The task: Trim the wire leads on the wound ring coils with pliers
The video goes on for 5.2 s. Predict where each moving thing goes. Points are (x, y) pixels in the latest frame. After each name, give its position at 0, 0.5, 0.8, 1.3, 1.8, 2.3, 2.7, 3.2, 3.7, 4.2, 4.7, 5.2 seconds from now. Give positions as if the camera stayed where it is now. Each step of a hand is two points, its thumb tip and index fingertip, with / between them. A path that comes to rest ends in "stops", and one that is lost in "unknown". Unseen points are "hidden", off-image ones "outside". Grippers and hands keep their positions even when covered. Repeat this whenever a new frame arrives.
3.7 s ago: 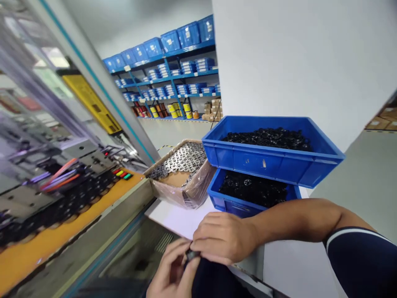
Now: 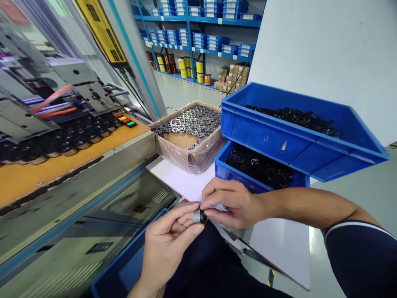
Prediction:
metal ring core: (197, 217) (192, 218) (193, 219) (193, 220) (192, 221) (194, 223) (196, 221) (179, 220) (182, 216) (180, 216) (193, 212) (195, 217)
black plastic end cap: (203, 217) (199, 218) (200, 219) (200, 219) (199, 221) (200, 224) (195, 214) hidden hidden hidden hidden hidden
black plastic end cap: hidden hidden hidden hidden hidden hidden hidden hidden hidden (231, 146) (199, 212) (202, 216)
left hand: (202, 222)/(200, 203) (202, 223)/(196, 203) (201, 225)/(196, 205) (201, 228)/(196, 207) (201, 227)/(196, 207) (203, 229)/(196, 207) (203, 222)/(194, 206) (183, 223)/(177, 222) (193, 223)/(187, 208) (188, 221)/(182, 204) (204, 218)/(195, 201) (205, 224)/(198, 206)
right hand: (207, 212)/(204, 210) (206, 221)/(200, 211) (204, 226)/(198, 211) (203, 226)/(199, 211) (203, 225)/(198, 212) (204, 229)/(199, 213) (206, 223)/(202, 213) (244, 139)/(242, 127) (269, 123)/(259, 129) (236, 148)/(233, 144) (206, 214)/(199, 207) (202, 227)/(201, 209)

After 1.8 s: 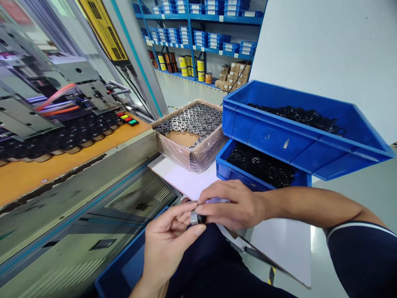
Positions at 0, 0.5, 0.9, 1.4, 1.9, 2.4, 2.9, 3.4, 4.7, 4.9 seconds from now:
metal ring core: (195, 218) (197, 219) (199, 217) (182, 217) (184, 213) (182, 212) (196, 209) (198, 214) (202, 214) (169, 196)
black plastic end cap: (202, 218) (203, 220) (198, 211) hidden hidden hidden hidden hidden hidden hidden
black plastic end cap: hidden hidden hidden hidden hidden (233, 144) (202, 209) (204, 213) (202, 209) hidden
left hand: (204, 223)/(199, 204) (205, 226)/(199, 204) (205, 219)/(196, 203) (186, 219)/(180, 219) (195, 220)/(190, 205) (191, 218)/(184, 201) (206, 215)/(198, 198) (208, 221)/(200, 203) (202, 215)/(204, 207) (160, 199)/(158, 191)
right hand: (205, 222)/(200, 208) (206, 225)/(201, 210) (209, 220)/(204, 210) (246, 137)/(244, 124) (272, 121)/(261, 127) (239, 145)/(235, 142) (209, 211)/(201, 204) (205, 224)/(204, 206) (205, 222)/(204, 209) (205, 218)/(204, 199)

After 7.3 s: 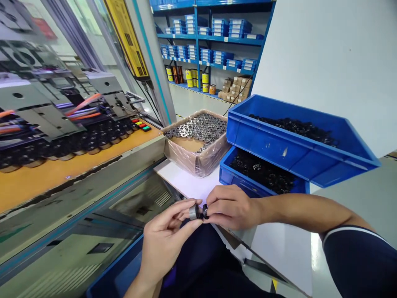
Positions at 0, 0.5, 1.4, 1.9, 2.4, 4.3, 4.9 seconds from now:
metal ring core: (194, 213) (197, 216) (197, 217) (196, 218) (196, 218) (182, 217) (197, 214)
left hand: (199, 219)/(196, 202) (202, 224)/(199, 203) (203, 225)/(199, 202) (202, 226)/(199, 204) (202, 226)/(198, 204) (192, 224)/(186, 207) (205, 221)/(200, 203)
right hand: (205, 221)/(208, 215) (207, 218)/(205, 208) (207, 221)/(204, 207) (208, 221)/(202, 209) (207, 220)/(203, 208) (295, 127)/(300, 119) (206, 220)/(205, 214)

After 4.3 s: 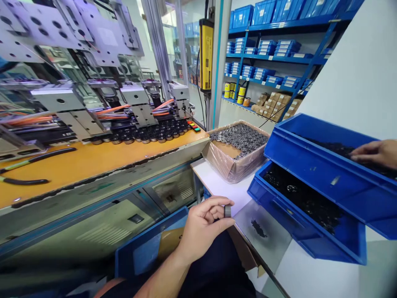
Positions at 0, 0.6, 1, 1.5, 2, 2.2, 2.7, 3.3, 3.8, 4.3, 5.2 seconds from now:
metal ring core: (227, 212) (241, 214) (242, 215) (245, 217) (257, 238) (247, 253) outside (96, 264) (129, 148) hidden hidden
black plastic end cap: hidden (248, 213) (250, 215) (252, 218) (256, 231) (246, 242) outside hidden hidden hidden hidden
black-handled cutting pliers: (25, 168) (25, 168) (25, 168) (25, 168) (25, 168) (25, 168) (25, 168) (25, 168) (25, 168) (25, 168) outside
left hand: (235, 221)/(232, 205) (246, 223)/(247, 205) (243, 225)/(245, 203) (248, 226)/(248, 206) (253, 238)/(257, 229) (238, 254)/(244, 232) outside (95, 267)/(92, 248) (84, 250)/(80, 232) unknown
right hand: (351, 156)/(359, 147) (250, 222)/(250, 217) (253, 222)/(252, 210) (251, 228)/(252, 211) (264, 241)/(264, 230) (256, 262)/(259, 247) outside (89, 280)/(87, 261) (124, 158)/(129, 150) (10, 205)/(22, 160) outside

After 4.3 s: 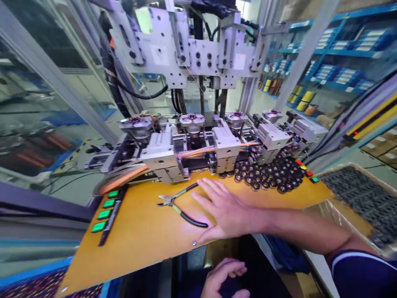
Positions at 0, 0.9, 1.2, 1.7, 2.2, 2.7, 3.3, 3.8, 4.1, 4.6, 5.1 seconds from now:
black-handled cutting pliers: (179, 204) (177, 225) (192, 231) (180, 83) (149, 105) (147, 108) (181, 82) (212, 103) (213, 105) (208, 102) (260, 92)
right hand: (200, 248)/(195, 196) (202, 221)/(187, 229) (205, 206)/(192, 267) (165, 46)/(169, 81) (118, 97)/(128, 98) (122, 101)/(130, 105) (156, 76)/(168, 87) (195, 98)/(204, 106) (195, 99)/(200, 110) (194, 96)/(198, 104) (245, 93)/(256, 98)

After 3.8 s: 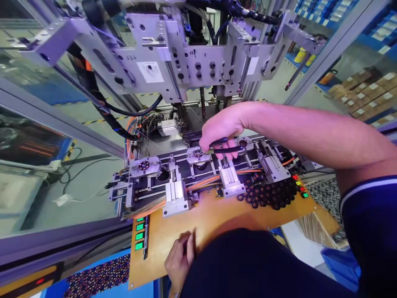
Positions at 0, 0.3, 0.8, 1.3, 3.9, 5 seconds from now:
black-handled cutting pliers: (220, 147) (220, 147) (216, 150) (270, 133) (246, 223) (224, 215)
right hand: (204, 153)/(212, 157) (203, 153)/(208, 156) (203, 156)/(207, 158) (254, 139)/(265, 140) (266, 241)/(237, 215) (209, 173)/(201, 163)

